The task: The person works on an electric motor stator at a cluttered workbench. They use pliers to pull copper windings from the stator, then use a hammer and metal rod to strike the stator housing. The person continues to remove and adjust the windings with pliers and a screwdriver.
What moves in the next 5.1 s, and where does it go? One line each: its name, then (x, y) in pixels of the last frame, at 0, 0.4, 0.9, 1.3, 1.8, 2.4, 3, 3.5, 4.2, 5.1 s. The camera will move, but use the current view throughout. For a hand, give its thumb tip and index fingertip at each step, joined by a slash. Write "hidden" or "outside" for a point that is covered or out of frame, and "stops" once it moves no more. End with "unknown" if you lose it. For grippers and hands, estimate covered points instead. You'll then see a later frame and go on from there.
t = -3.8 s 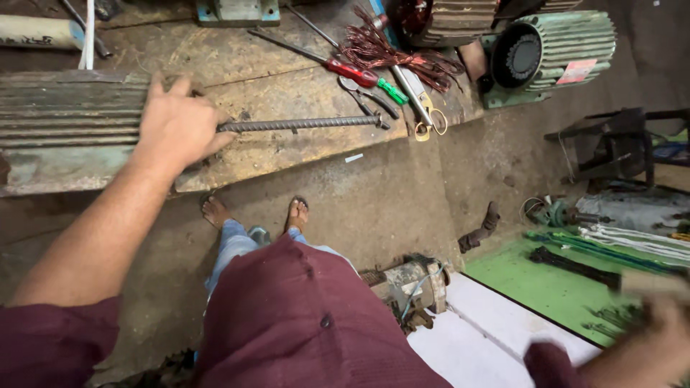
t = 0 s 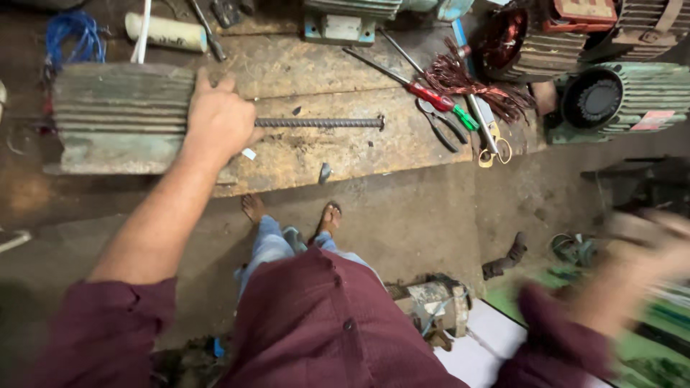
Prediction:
finned green motor stator housing: (132, 119) (106, 114) (108, 115) (77, 113) (84, 107) (116, 113) (157, 119) (182, 123) (214, 125) (195, 130)
wooden-handled hammer: (645, 237) (461, 221) (423, 210) (398, 203) (399, 173) (399, 143) (366, 124) (366, 124) (366, 124) (384, 130)
forked steel rebar rod: (307, 123) (283, 117) (288, 119) (263, 117) (266, 120) (251, 120) (243, 121) (296, 126) (331, 133) (350, 131)
left hand: (256, 134)/(237, 120) (231, 128)/(215, 114) (236, 128)/(221, 116) (207, 124)/(196, 113) (213, 116)/(202, 109) (80, 63)/(28, 42) unknown
right hand: (677, 207)/(672, 201) (463, 235)/(465, 231) unknown

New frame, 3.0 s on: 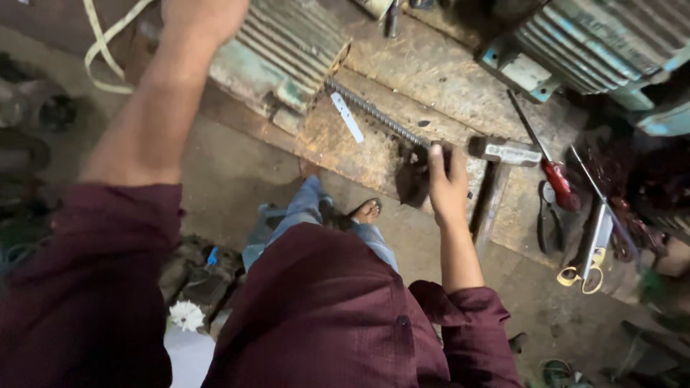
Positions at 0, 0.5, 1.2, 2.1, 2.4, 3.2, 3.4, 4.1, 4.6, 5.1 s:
finned green motor stator housing: (300, 61) (317, 75) (345, 97) (324, 89) (318, 89) (311, 84) (310, 85) (295, 75) (279, 60) (281, 63)
wooden-handled hammer: (496, 183) (496, 183) (496, 183) (498, 197) (493, 222) outside outside outside (525, 324) outside
forked steel rebar rod: (377, 113) (427, 154) (454, 177) (469, 181) (465, 181) (458, 175) (460, 179) (439, 167) (418, 155) (423, 160)
right hand: (435, 149)/(436, 146) (479, 194)/(481, 190) (514, 210)/(512, 208) (481, 229)/(509, 221) (466, 251)/(472, 245) unknown

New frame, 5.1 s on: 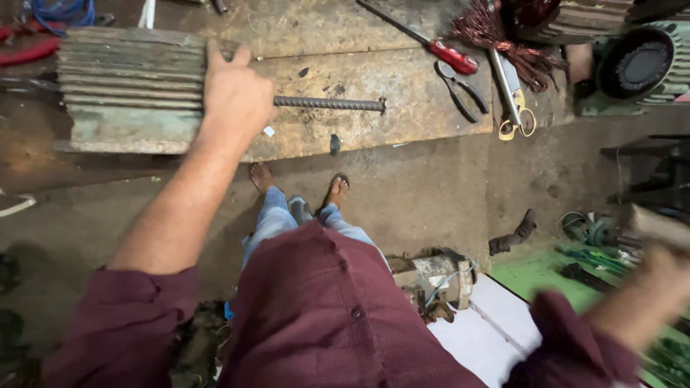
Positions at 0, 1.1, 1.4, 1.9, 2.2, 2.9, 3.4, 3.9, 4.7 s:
finned green motor stator housing: (136, 92) (123, 86) (96, 84) (101, 85) (122, 82) (92, 81) (79, 82) (69, 76) (69, 73)
wooden-handled hammer: (663, 237) (624, 230) (387, 195) (610, 331) (388, 145) (604, 255) (347, 164) (600, 245) (420, 189)
forked steel rebar rod: (319, 103) (304, 98) (280, 85) (285, 92) (295, 91) (274, 91) (257, 95) (251, 91) (238, 87)
left hand: (266, 107)/(255, 98) (254, 95)/(248, 95) (232, 81)/(228, 80) (237, 89)/(231, 88) (247, 85)/(244, 80) (234, 88)/(228, 86) (223, 89)/(220, 85) (217, 90)/(210, 85) (211, 82)/(210, 77)
right hand: (686, 214)/outside (627, 212)/(629, 217) (385, 214)/(383, 205) (613, 289)/(614, 295) (433, 161)/(424, 161) (569, 258)/(567, 261) (353, 191)/(359, 185) (575, 271)/(575, 287) (417, 205)/(414, 207)

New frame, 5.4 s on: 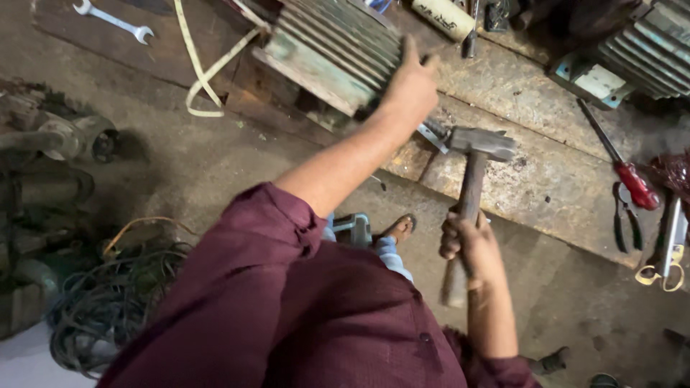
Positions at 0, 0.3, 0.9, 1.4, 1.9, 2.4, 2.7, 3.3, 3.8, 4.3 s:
wooden-handled hammer: (470, 196) (497, 242) outside (442, 203) (493, 220) (458, 184) (509, 210) (502, 192) stops
forked steel rebar rod: (436, 127) (439, 118) outside outside outside outside outside outside (413, 102) (445, 114)
dark bundle of copper windings: (253, 11) (253, 11) outside outside outside outside outside outside outside hidden
left hand: (421, 106)/(419, 98) (424, 102)/(425, 95) outside outside outside outside outside outside outside unknown
right hand: (460, 219)/(460, 212) (482, 256)/(481, 252) outside (423, 231)/(425, 222) (479, 240)/(480, 231) (444, 208)/(445, 195) (493, 227)/(493, 220) (420, 100)/(427, 90) (457, 131)/(458, 127) (505, 153)/(511, 144)

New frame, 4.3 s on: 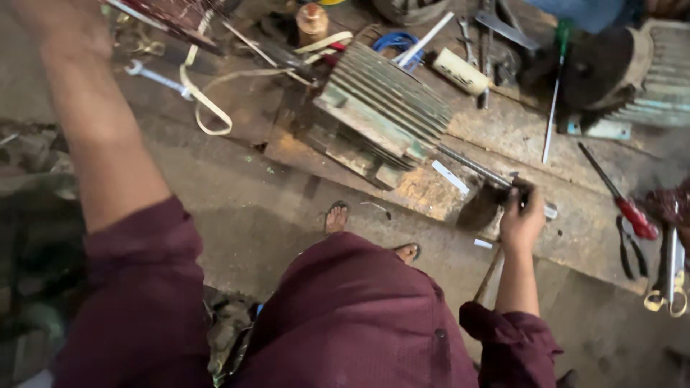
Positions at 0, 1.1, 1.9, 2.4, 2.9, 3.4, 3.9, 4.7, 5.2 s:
finned green motor stator housing: (383, 113) (383, 113) (383, 113) (383, 113) (352, 101) (352, 110) (373, 141) (428, 182) (419, 147)
forked steel rebar rod: (474, 167) (434, 167) (527, 230) (566, 222) (564, 220) (569, 225) stops
right hand: (515, 191)/(519, 182) (448, 151)/(458, 149) (561, 279)/(577, 281) (577, 265)/(589, 269) (589, 261)/(606, 259) (457, 158)/(440, 145) (429, 165)/(418, 160) (467, 198)/(466, 195) (467, 160)/(462, 167)

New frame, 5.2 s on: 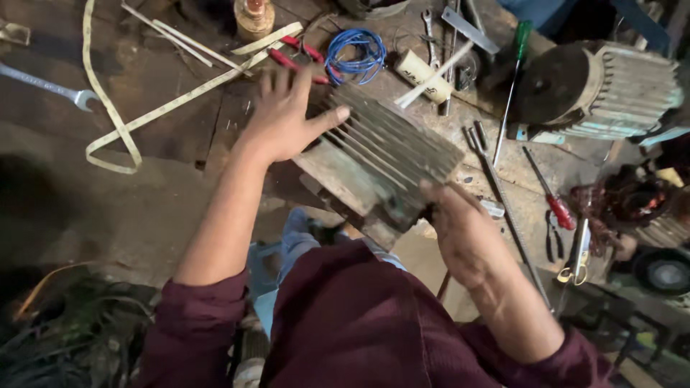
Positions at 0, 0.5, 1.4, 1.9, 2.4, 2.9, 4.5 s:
finned green motor stator housing: (379, 160) (351, 132) (325, 137) (434, 184) (437, 174) (425, 153) (440, 191)
wooden-handled hammer: (485, 216) (485, 216) (485, 216) (485, 216) (485, 216) (491, 224) (519, 240)
left hand: (345, 118)/(323, 74) (295, 174)/(283, 138) (269, 162)/(276, 136) (403, 176)/(417, 155) (471, 201)/(468, 173) (451, 169)/(450, 151) (475, 213)/(461, 201)
right hand: (433, 188)/(426, 191) (345, 174)/(377, 115) (456, 113)/(434, 143) (567, 218)/(538, 236) (446, 262)/(474, 242) (489, 251)/(500, 239) (467, 306)/(476, 298)

